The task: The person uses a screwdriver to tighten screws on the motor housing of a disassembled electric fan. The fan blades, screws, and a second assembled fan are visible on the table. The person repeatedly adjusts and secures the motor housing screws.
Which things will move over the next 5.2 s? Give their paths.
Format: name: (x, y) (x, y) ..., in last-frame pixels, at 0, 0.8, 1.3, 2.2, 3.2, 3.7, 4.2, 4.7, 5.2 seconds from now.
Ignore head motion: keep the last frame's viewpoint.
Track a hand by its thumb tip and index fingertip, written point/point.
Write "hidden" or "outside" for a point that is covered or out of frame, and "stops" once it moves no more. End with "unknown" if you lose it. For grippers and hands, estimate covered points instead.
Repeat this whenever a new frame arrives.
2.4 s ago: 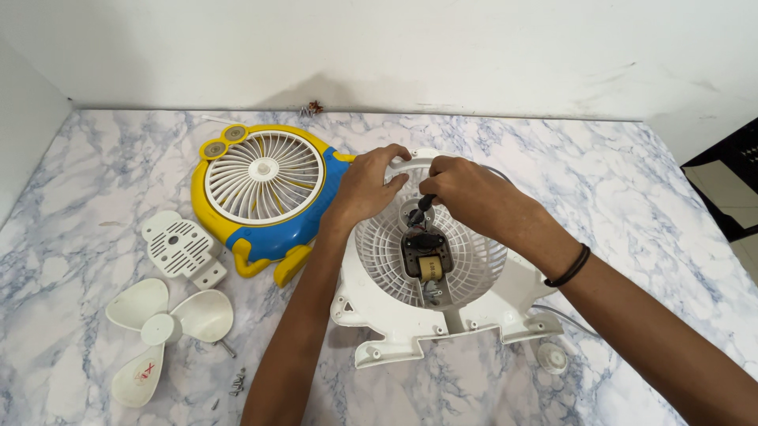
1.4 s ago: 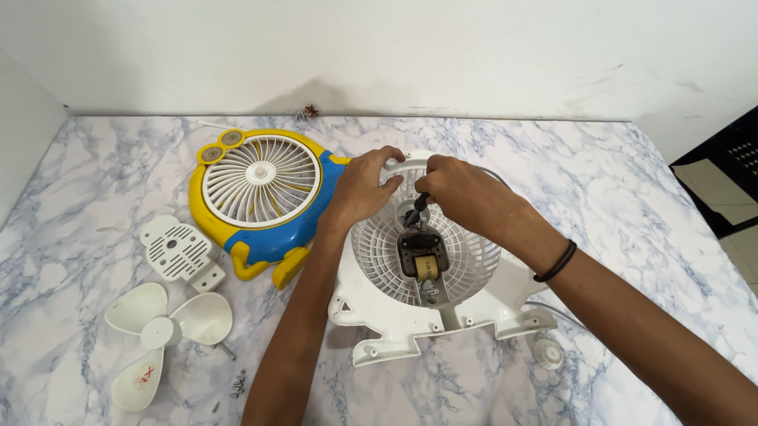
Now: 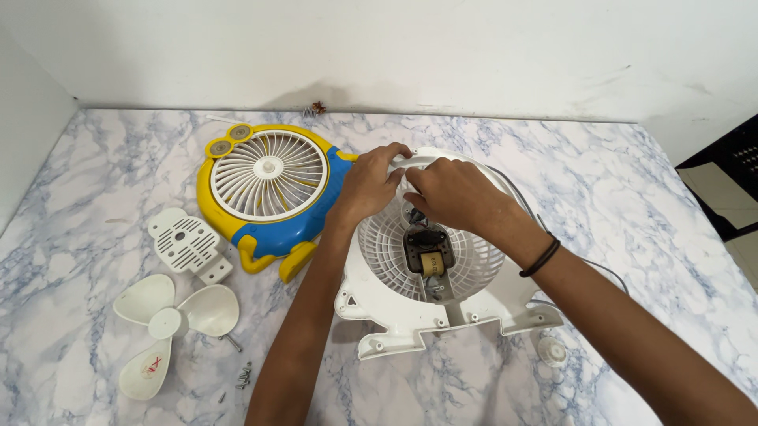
black-handled screwdriver: (417, 211) (412, 203) (409, 198) hidden (429, 200) (429, 232) (424, 244) (430, 243) (441, 260)
left hand: (400, 172)/(406, 155) (396, 174)/(402, 152) (395, 168)/(400, 150) (396, 173)/(400, 151) (350, 182)/(356, 143) (340, 230)/(343, 186) (350, 259)/(331, 218) (234, 396)/(223, 385) (238, 418)/(227, 410)
right hand: (410, 198)/(421, 188) (407, 194)/(395, 181) (415, 206)/(407, 191) (416, 195)/(436, 191) (417, 207)/(429, 199) (417, 241)/(427, 227) (414, 256)/(421, 242) (420, 255)/(426, 241) (423, 272)/(429, 257)

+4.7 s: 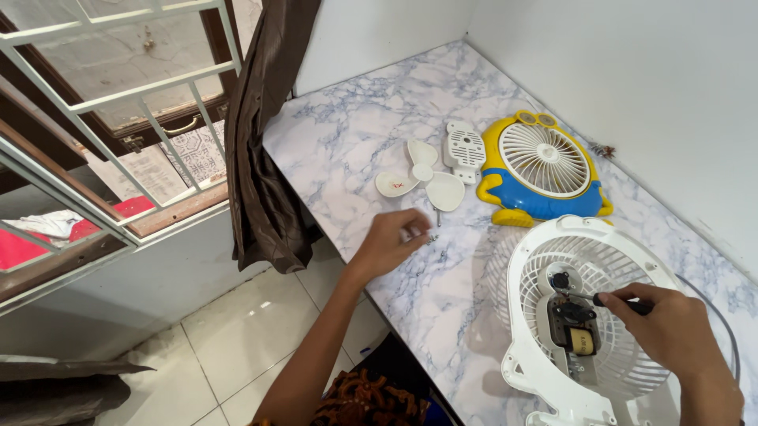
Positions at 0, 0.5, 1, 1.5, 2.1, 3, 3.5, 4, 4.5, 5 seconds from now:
black-handled screwdriver: (622, 303) (621, 318) (623, 322) (622, 322) (625, 319) (619, 316) (615, 310) (612, 318) (608, 315) (604, 314)
left hand: (428, 238)/(427, 228) (414, 252)/(415, 242) (422, 233)/(423, 227) (420, 232)/(429, 225) (406, 227)/(412, 215) (422, 233)/(425, 226) (426, 232)/(431, 225) (436, 244)/(438, 219) (438, 252)/(443, 229) (422, 230)/(428, 220)
right hand: (605, 301)/(617, 300) (600, 310)/(611, 309) (603, 315)/(612, 315) (603, 315)/(610, 311) (604, 314)/(612, 310) (598, 307)/(608, 306) (596, 306)/(603, 302) (591, 304)/(604, 311) (587, 304)/(600, 308) (588, 308)/(597, 310)

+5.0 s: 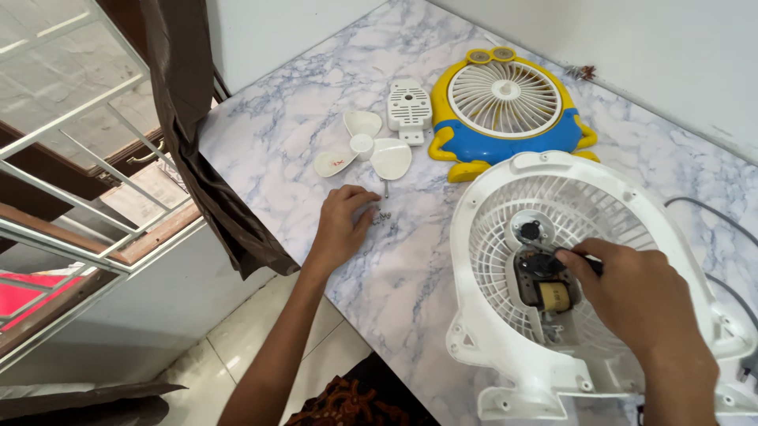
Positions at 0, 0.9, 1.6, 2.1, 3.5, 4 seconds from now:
left hand: (375, 212)/(378, 200) (353, 209)/(363, 192) (372, 262)/(356, 241) (360, 243)/(352, 217) (396, 234)/(395, 189) (399, 236)/(395, 190)
right hand: (561, 259)/(577, 259) (563, 259)/(576, 262) (576, 263)/(590, 263) (577, 255)/(592, 259) (569, 257)/(584, 256) (569, 253)/(585, 252)

